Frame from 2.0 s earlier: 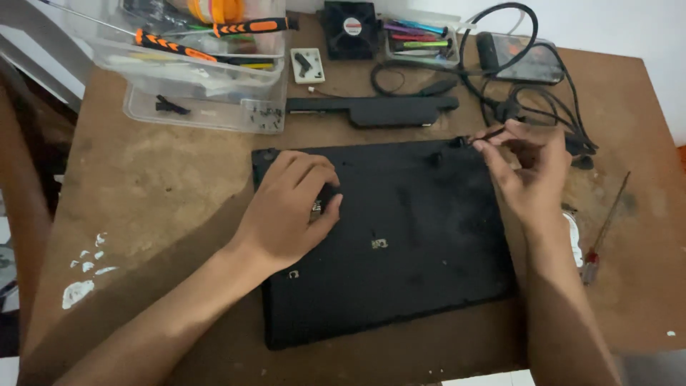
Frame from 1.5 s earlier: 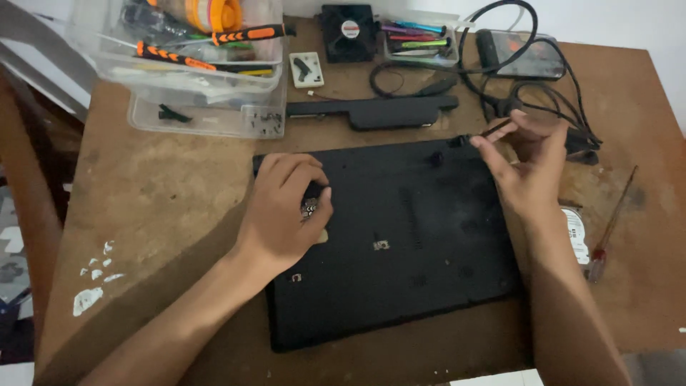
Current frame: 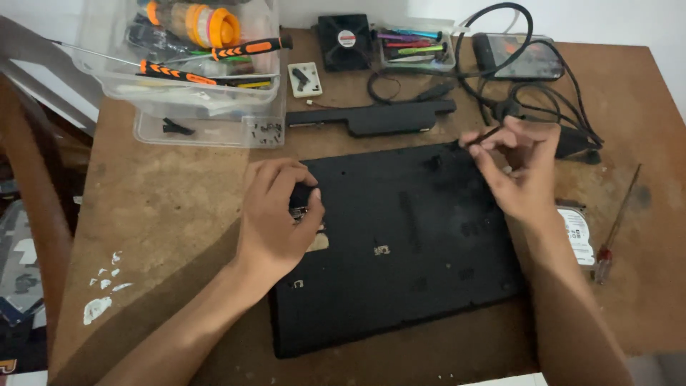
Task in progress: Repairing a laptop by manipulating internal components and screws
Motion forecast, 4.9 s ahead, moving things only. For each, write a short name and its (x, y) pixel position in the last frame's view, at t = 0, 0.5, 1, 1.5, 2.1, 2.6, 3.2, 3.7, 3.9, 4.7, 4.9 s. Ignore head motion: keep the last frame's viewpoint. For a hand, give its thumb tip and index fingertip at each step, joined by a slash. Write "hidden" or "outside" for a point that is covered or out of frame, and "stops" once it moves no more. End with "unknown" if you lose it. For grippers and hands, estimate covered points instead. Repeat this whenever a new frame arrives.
thin black precision screwdriver: (488, 134) (488, 135) (490, 135) (488, 132) (515, 129) (541, 122) (550, 122) stops
left hand: (313, 190)/(313, 187) (314, 192)/(313, 183) (316, 191)/(315, 183) (316, 190)/(314, 181) (317, 191)/(315, 181) (447, 165)/(459, 151) (452, 145)/(441, 166) (456, 142)/(449, 154) (456, 141)/(448, 162) (462, 145)/(446, 158) (465, 145)/(451, 150)
right hand: (469, 147)/(506, 117) (477, 150)/(510, 129) (476, 149)/(513, 129) (469, 146)/(510, 125) (491, 131)/(551, 122) (520, 123)/(576, 114) (529, 124)/(584, 112) stops

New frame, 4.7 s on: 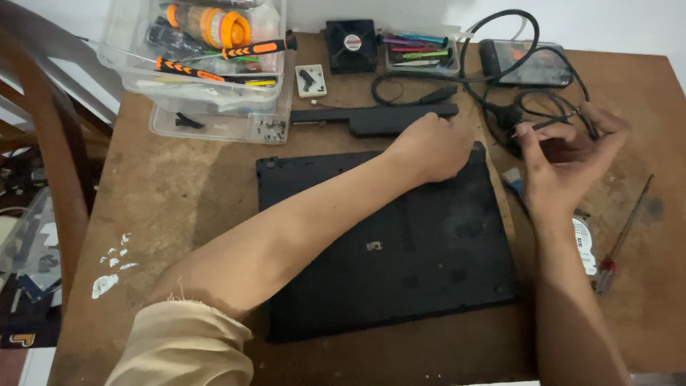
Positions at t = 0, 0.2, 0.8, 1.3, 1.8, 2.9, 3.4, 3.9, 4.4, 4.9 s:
thin black precision screwdriver: (547, 123) (546, 123) (545, 123) (528, 127) (525, 129) (527, 129) (533, 140) (523, 139) (541, 166) (528, 177)
tiny dark screw: hidden hidden hidden hidden hidden hidden hidden hidden (416, 179) (452, 181)
left hand: (462, 147)/(446, 159) (466, 147)/(452, 152) (345, 120)/(346, 120) (260, 117)/(257, 143) (236, 128)/(239, 128) (263, 126)/(264, 126) (321, 204)/(313, 177) (347, 234)/(353, 176) (407, 185)/(401, 161) (433, 187)/(430, 165)
right hand: (523, 121)/(580, 115) (522, 122)/(578, 115) (522, 123)/(579, 112) (504, 127)/(559, 116) (505, 127)/(560, 113) (507, 127)/(562, 116) (503, 140)/(576, 128) (495, 139)/(562, 129) (516, 163)/(583, 160) (492, 171)/(583, 180)

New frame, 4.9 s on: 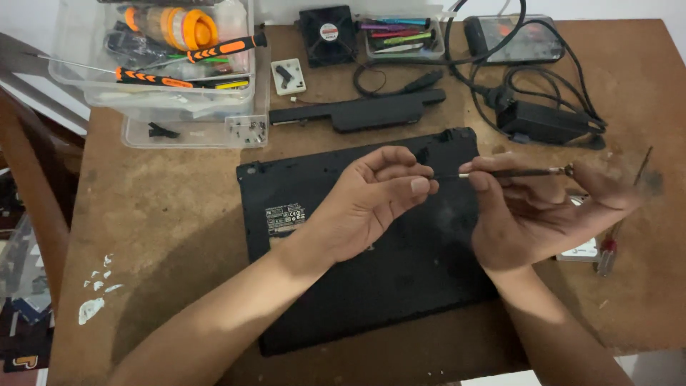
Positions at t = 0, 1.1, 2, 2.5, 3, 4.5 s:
thin black precision screwdriver: (514, 173) (474, 129) (471, 131) (475, 130) (468, 122) (474, 124)
left hand: (417, 186)/(412, 163) (447, 147)/(451, 131) (426, 150)/(447, 126) (423, 149)/(439, 123) (396, 183)/(403, 160) (357, 179)/(348, 165)
right hand: (476, 166)/(572, 175) (460, 133)/(491, 108) (461, 142)/(489, 118) (459, 142)/(494, 119) (455, 137)/(488, 103) (451, 139)/(494, 113)

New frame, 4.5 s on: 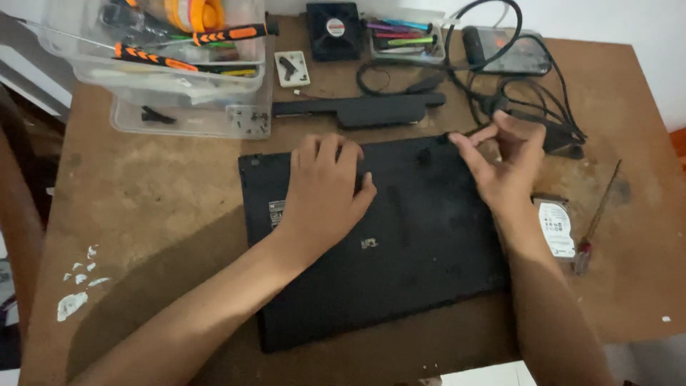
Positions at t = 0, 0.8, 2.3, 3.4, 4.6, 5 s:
thin black precision screwdriver: (478, 129) (477, 127) (477, 130) (478, 129) (493, 142) (483, 153)
left hand: (364, 177)/(356, 162) (368, 178)/(356, 165) (366, 178)/(356, 167) (408, 230)/(378, 174) stops
right hand: (455, 141)/(499, 118) (458, 140)/(495, 114) (460, 143)/(498, 116) (450, 142)/(495, 120) (492, 169)/(485, 146) (488, 169)/(482, 152)

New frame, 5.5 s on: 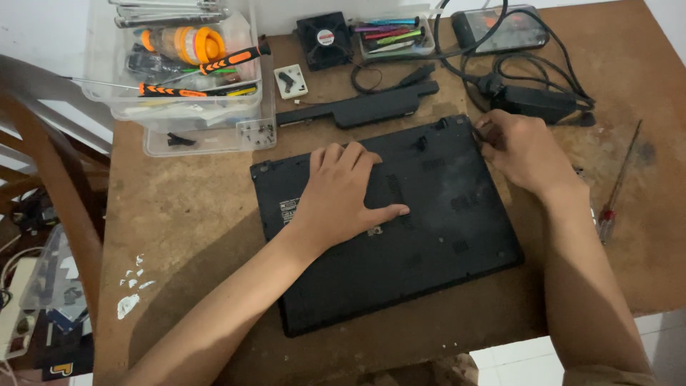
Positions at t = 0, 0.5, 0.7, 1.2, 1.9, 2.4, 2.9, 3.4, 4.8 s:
thin black precision screwdriver: (481, 135) (480, 135) (480, 133) (519, 103) (508, 92) (507, 93) (510, 89) (526, 83) (515, 91)
left hand: (407, 210)/(377, 161) (407, 210)/(378, 161) (406, 208)/(376, 160) (251, 138)/(243, 157) (265, 136)/(259, 136) (267, 135)/(267, 131) (243, 135)/(253, 137) (208, 127)/(225, 132) (259, 133)/(260, 129)
right hand: (487, 148)/(480, 128) (487, 149)/(478, 129) (489, 144)/(480, 128) (516, 104)/(522, 111) (508, 100)/(521, 84) (509, 101)/(522, 84) (509, 104)/(522, 87) (525, 98)/(537, 81) (517, 102)/(521, 99)

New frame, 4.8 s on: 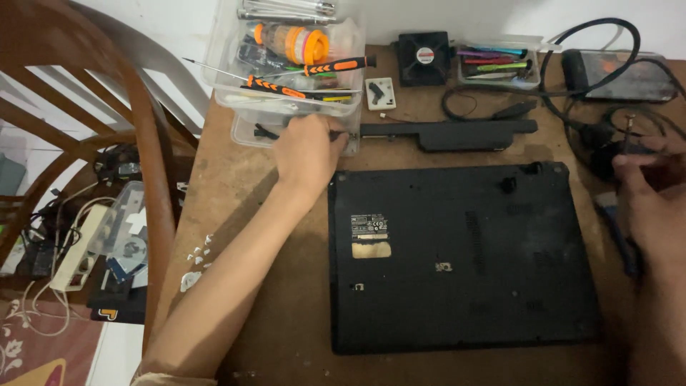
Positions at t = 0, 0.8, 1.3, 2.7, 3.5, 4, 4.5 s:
thin black precision screwdriver: (626, 144) (627, 141) (632, 136) (623, 137) (601, 139) (605, 141) (607, 142)
left hand: (343, 138)/(344, 134) (332, 134)/(334, 136) (353, 136)/(350, 137) (586, 158)/(609, 127) (566, 160)/(571, 132) (570, 160)/(578, 131) (568, 161)/(579, 135)
right hand: (625, 157)/(631, 155) (623, 156)/(651, 146) (628, 153)/(672, 145) (611, 145)/(662, 114) (595, 147)/(634, 111) (601, 146)/(641, 109) (602, 148)/(649, 111)

